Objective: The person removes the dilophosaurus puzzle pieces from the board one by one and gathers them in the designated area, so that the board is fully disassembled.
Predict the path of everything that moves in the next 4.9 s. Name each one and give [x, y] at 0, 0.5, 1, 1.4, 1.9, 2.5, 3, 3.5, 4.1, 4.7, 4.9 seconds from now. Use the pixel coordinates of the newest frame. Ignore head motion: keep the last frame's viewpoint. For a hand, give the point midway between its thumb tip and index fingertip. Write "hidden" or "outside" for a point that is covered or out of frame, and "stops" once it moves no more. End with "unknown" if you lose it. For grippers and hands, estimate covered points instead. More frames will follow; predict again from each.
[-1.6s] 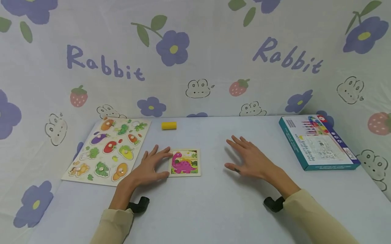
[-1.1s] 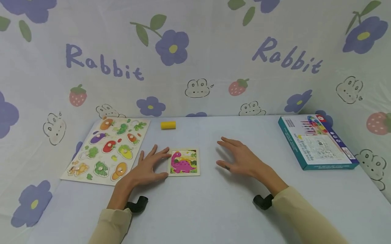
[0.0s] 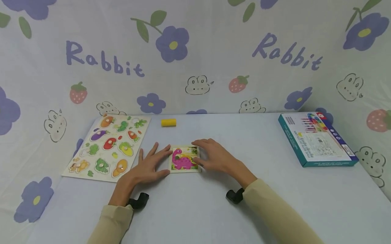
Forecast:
right hand: [196, 150] [190, 149] [185, 148] stops

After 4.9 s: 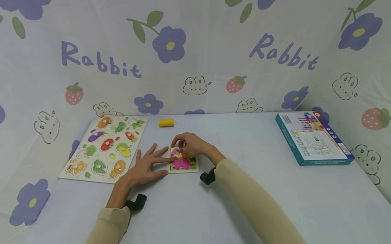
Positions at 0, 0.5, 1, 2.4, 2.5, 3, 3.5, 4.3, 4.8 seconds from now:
puzzle piece with pink dinosaur head: [175, 151] [176, 152] [176, 151] [193, 149] [197, 148] [206, 149] stops
right hand: [182, 146] [182, 146] [181, 145] [200, 142] [203, 142] [211, 143] stops

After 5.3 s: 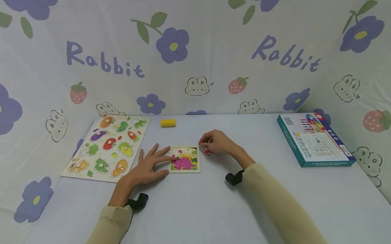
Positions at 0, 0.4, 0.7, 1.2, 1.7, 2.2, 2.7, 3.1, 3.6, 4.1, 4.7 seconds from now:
cream puzzle piece with pink tab: [185, 151] [185, 151] [185, 151] [185, 151] [185, 151] [184, 151] [184, 150] [184, 150] [186, 149] [193, 147] [209, 147]
right hand: [203, 143] [193, 147] [189, 149] [186, 151] [186, 151] [187, 150] [189, 145] [189, 145] [191, 143] [199, 142] [212, 142]

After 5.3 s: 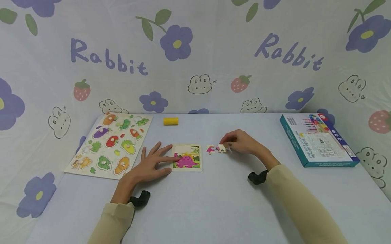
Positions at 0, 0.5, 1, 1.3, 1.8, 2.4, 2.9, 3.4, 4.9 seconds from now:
right hand: [224, 143] [224, 143] [224, 143] [224, 143] [225, 143] [223, 143] [210, 146] [197, 150] [197, 151]

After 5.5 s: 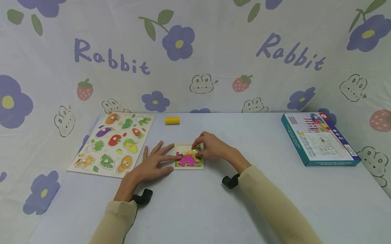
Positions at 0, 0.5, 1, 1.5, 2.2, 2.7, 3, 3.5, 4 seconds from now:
puzzle piece with green foliage: [197, 148] [197, 147] [197, 148] [198, 149] [214, 147] [227, 148] [232, 149] stops
right hand: [198, 150] [199, 142] [200, 142] [202, 141] [218, 141] [229, 142] [234, 142] stops

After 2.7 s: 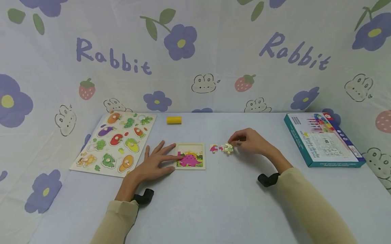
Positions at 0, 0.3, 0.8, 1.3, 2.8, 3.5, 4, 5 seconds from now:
right hand: [231, 142] [236, 143] [237, 143] [237, 143] [224, 142] [197, 149] [191, 150] [191, 151]

